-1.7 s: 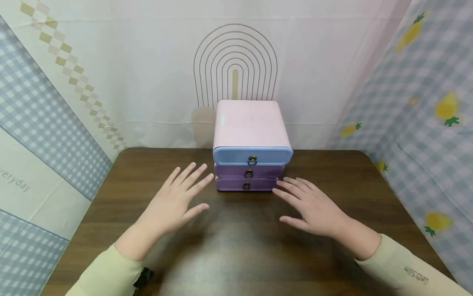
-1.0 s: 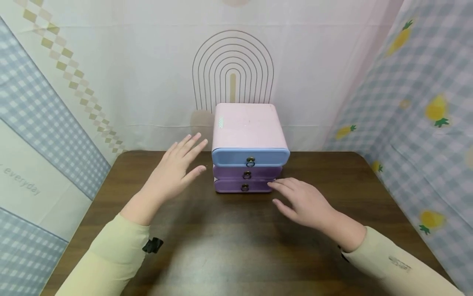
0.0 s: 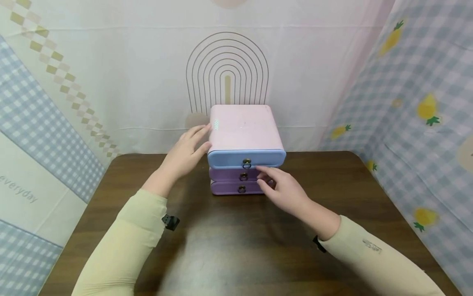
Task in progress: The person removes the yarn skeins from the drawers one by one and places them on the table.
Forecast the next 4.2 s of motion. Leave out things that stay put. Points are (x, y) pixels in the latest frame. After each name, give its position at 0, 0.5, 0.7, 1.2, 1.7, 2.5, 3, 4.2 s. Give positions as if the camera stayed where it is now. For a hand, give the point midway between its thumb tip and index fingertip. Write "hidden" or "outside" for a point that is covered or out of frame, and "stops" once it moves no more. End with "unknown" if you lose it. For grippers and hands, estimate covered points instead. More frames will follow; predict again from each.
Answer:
blue plastic drawer: (247, 158) (247, 158) (247, 158) (247, 158) (247, 158) (247, 158) (247, 160) (249, 184)
right hand: (257, 174) (256, 173) (254, 173) (252, 171) (249, 172) (246, 171) (248, 174) (249, 200)

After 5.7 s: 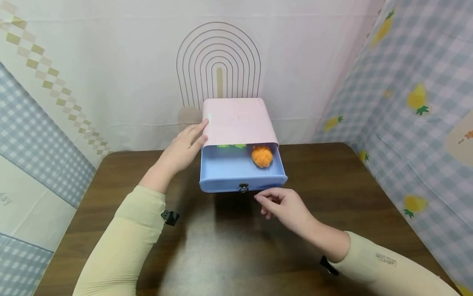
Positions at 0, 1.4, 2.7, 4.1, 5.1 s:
orange yarn skein: (262, 156) (261, 157) (260, 158) (295, 142) (302, 184)
right hand: (257, 200) (265, 159) (268, 161) (295, 145) (302, 185)

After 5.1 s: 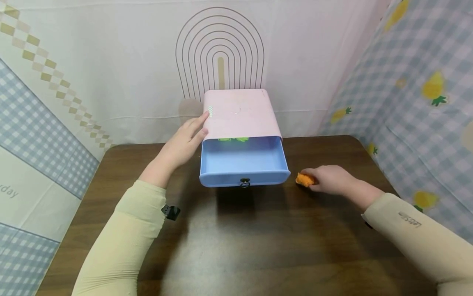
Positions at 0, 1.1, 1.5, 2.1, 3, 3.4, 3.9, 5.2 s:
orange yarn skein: (306, 180) (308, 192) stops
right hand: (307, 180) (312, 185) (310, 182) (298, 195) (255, 203) (250, 200) (251, 198) (245, 192)

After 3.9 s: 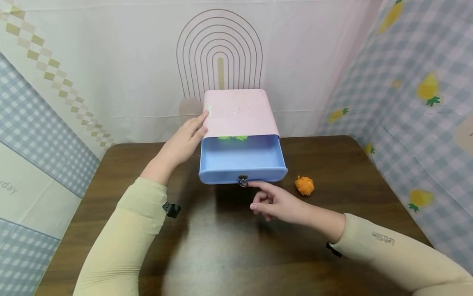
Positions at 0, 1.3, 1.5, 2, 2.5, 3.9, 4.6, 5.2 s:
blue plastic drawer: (243, 174) (243, 175) (243, 180) (243, 189) stops
neon green yarn skein: (232, 138) (232, 138) (232, 138) (232, 138) (232, 138) (232, 138) (231, 145) (230, 149)
right hand: (249, 195) (244, 189) (244, 193) (244, 203) (244, 206) (249, 156) (243, 151) (245, 153)

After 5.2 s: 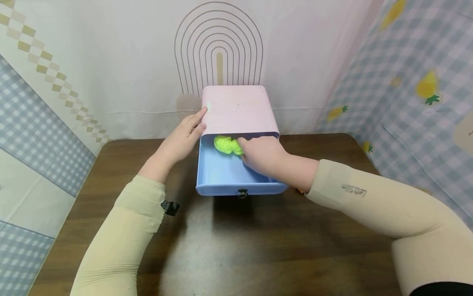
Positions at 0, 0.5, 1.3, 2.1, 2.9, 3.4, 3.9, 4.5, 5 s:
neon green yarn skein: (230, 146) (231, 152) (240, 146) (291, 140) (314, 168) stops
right hand: (245, 150) (243, 152) (251, 146) (299, 140) (322, 168) (318, 170) (320, 169) (314, 178) (298, 201)

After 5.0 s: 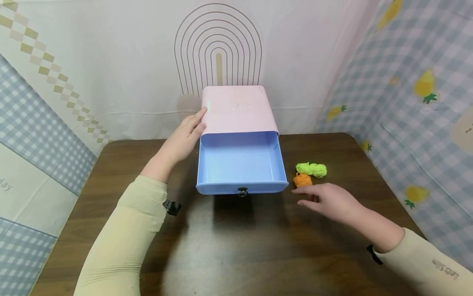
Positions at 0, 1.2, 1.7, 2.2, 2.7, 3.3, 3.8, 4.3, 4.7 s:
blue plastic drawer: (242, 186) (242, 186) (242, 186) (242, 186) (242, 186) (241, 186) (242, 182) (242, 176) (242, 163)
right hand: (297, 199) (247, 211) (245, 209) (246, 206) (242, 201) (243, 199) (244, 195) (243, 188) (245, 172)

